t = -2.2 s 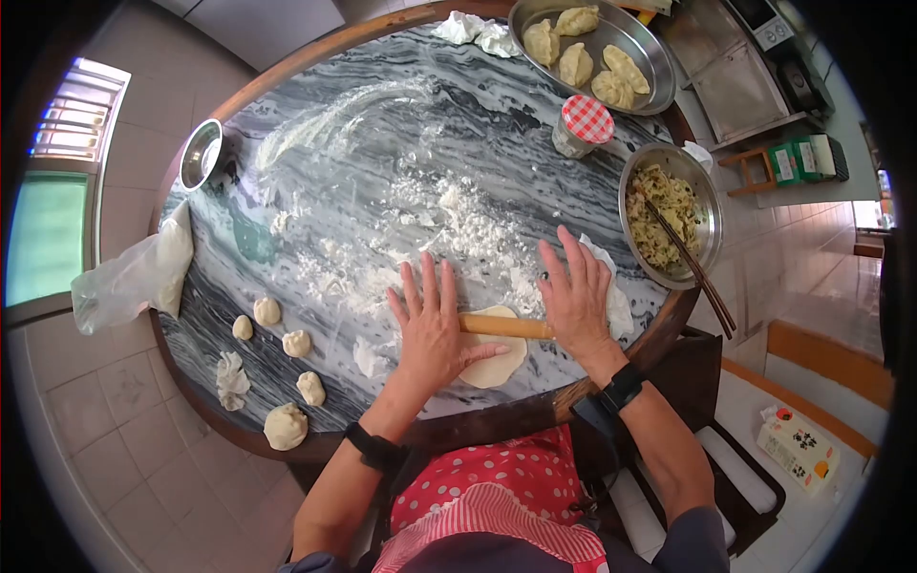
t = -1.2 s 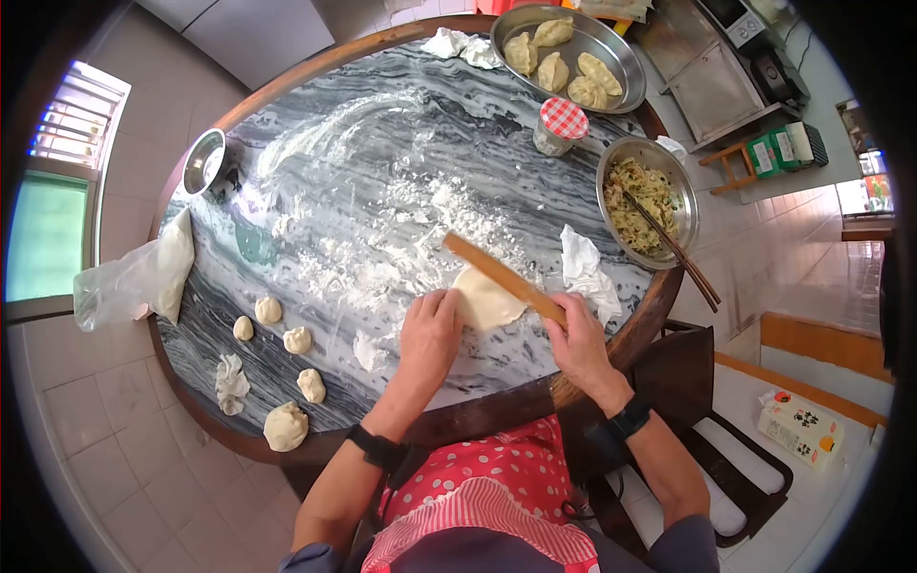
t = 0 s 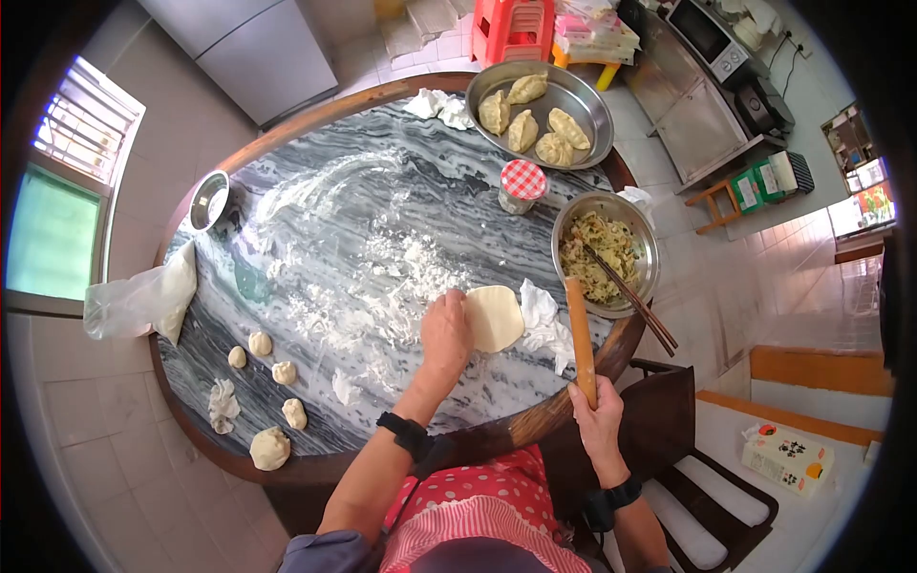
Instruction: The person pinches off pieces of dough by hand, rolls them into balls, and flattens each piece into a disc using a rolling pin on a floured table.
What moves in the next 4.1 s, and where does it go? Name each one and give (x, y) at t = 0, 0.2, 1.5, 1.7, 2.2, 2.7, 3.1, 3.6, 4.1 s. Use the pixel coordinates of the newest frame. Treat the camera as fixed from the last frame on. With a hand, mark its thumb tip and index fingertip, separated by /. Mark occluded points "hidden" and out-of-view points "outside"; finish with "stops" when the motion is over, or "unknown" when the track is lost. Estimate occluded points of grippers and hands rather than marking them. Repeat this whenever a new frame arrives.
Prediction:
wooden rolling pin: (582, 344) (579, 337) (418, 373) (414, 358) (423, 332) (420, 329) (448, 294) (524, 330) (501, 335)
large flat dough disc: (490, 318) (492, 320) (399, 355) (399, 355) (399, 355) (399, 355) (399, 355) (415, 355) (427, 372)
left hand: (468, 312)/(460, 304) (464, 321)/(455, 308) (393, 403)/(372, 360) (411, 396)/(377, 335) (429, 363)/(389, 284) (389, 378)/(382, 349) (414, 400)/(388, 350) (394, 347)/(383, 337) (411, 381)/(410, 362)
right hand: (571, 390)/(579, 384) (570, 383)/(578, 378) (440, 387)/(433, 362) (441, 371)/(431, 343) (449, 323)/(444, 289) (456, 355)/(452, 326) (475, 347)/(479, 329) (531, 385)/(533, 372) (519, 389)/(523, 371)

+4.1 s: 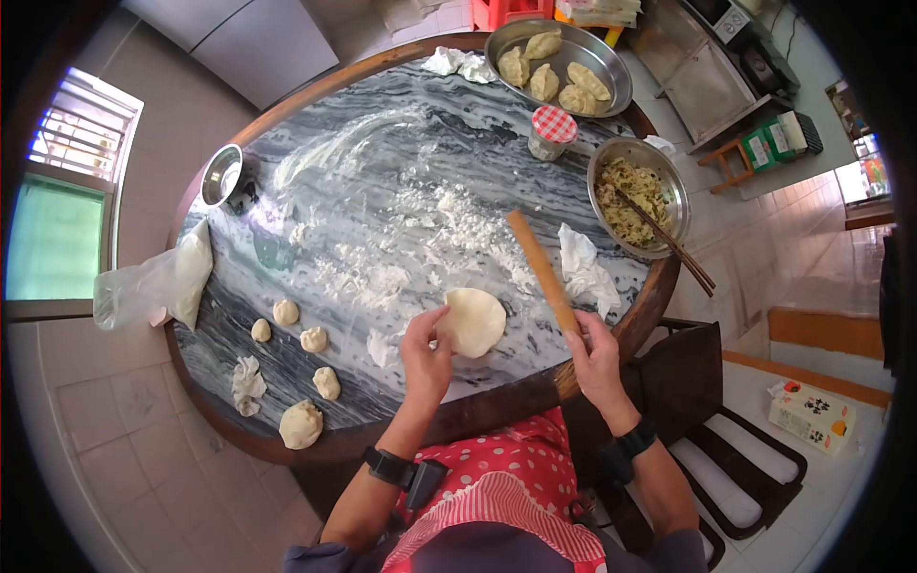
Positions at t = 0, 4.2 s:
wooden rolling pin: (546, 278) (573, 274)
left hand: (453, 334)/(451, 314) (482, 314)/(473, 292)
right hand: (567, 332)/(570, 315) (586, 338)/(581, 324)

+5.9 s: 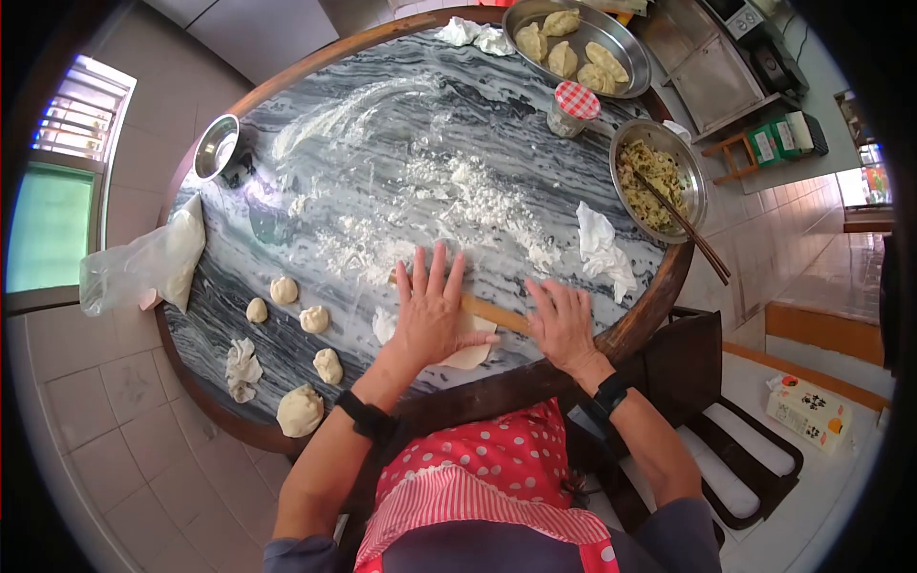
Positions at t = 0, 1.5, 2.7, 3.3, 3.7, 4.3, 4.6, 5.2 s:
wooden rolling pin: (484, 309) (546, 277) (507, 271) (557, 300) (570, 314) (524, 316) (489, 334) (498, 323)
large flat dough disc: (467, 341) (455, 325) (322, 224) stops
small dough piece: (314, 318) (314, 318) hidden hidden hidden (480, 342) (482, 329) (482, 329)
left hand: (495, 339)/(456, 255) (436, 309)/(453, 291) (328, 325)/(318, 308) (457, 356)/(462, 335) (477, 303)/(450, 263) (487, 338)/(466, 318) (441, 336)/(409, 316) (470, 313)/(458, 267)
right hand: (531, 318)/(532, 282) (576, 336)/(581, 322) (545, 327)/(550, 310) (584, 364)/(590, 348) (597, 377)/(602, 363) (569, 361)/(578, 346) (542, 365)/(545, 345) (530, 342)/(534, 306)

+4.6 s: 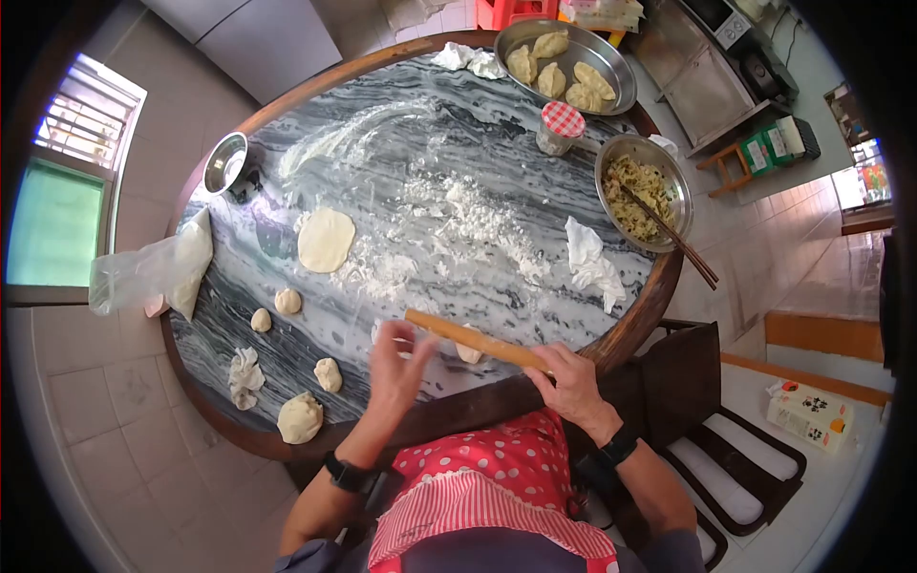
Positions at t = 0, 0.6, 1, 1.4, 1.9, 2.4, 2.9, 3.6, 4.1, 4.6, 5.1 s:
wooden rolling pin: (481, 342) (491, 333) (493, 329) (487, 334) (537, 310) (549, 312) (474, 360) (481, 361) (482, 332) (487, 311) (523, 248)
small dough piece: (468, 348) (468, 348) (468, 348) (468, 348) (474, 336) (488, 363) (445, 367) (468, 341) stops
left hand: (435, 344)/(405, 326) (464, 323)/(452, 280) (472, 316)/(459, 269) (431, 297)/(426, 262) (464, 332)/(464, 314) (477, 359)/(474, 337) (438, 368)/(436, 358) (457, 377)/(435, 330) (477, 351)/(431, 288) (462, 304)/(424, 249) (459, 338)/(456, 315)
right hand: (533, 372)/(535, 352) (522, 351)/(524, 316) (527, 331)/(526, 299) (521, 361)/(524, 333) (565, 362)/(577, 345) (568, 368)/(580, 353) (519, 388)/(526, 366) (524, 375)/(520, 348) (517, 310)/(512, 270) (508, 289)/(508, 246) (553, 315)/(561, 298)

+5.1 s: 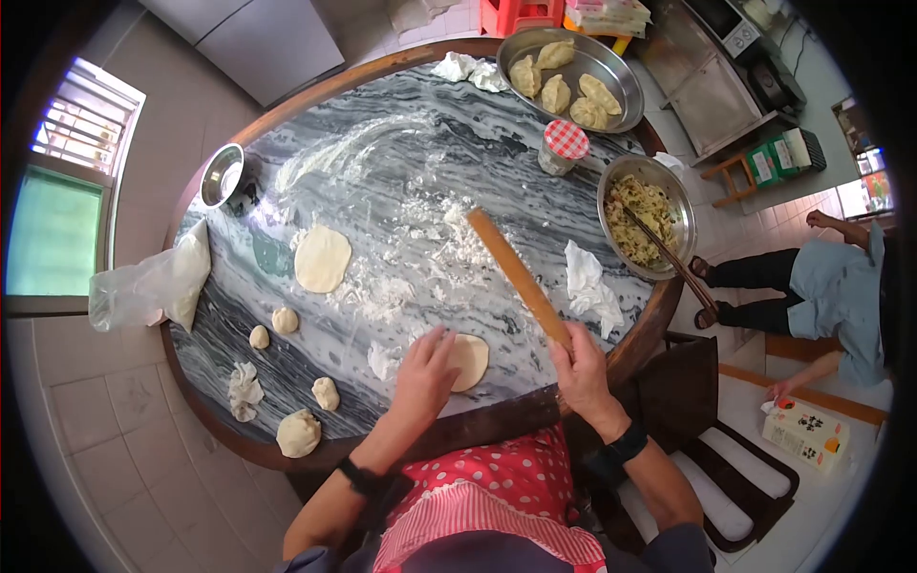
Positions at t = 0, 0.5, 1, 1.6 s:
wooden rolling pin: (520, 278) (560, 340) (523, 346) (507, 352)
small dough piece: (464, 361) (472, 372) (491, 354) (492, 352)
left hand: (454, 364)/(451, 344) (469, 363)/(473, 352) (476, 362)/(476, 349) (474, 335)/(454, 296)
right hand: (548, 347)/(557, 329) (570, 398)/(576, 388) (560, 393)/(572, 375) (549, 354)/(548, 326)

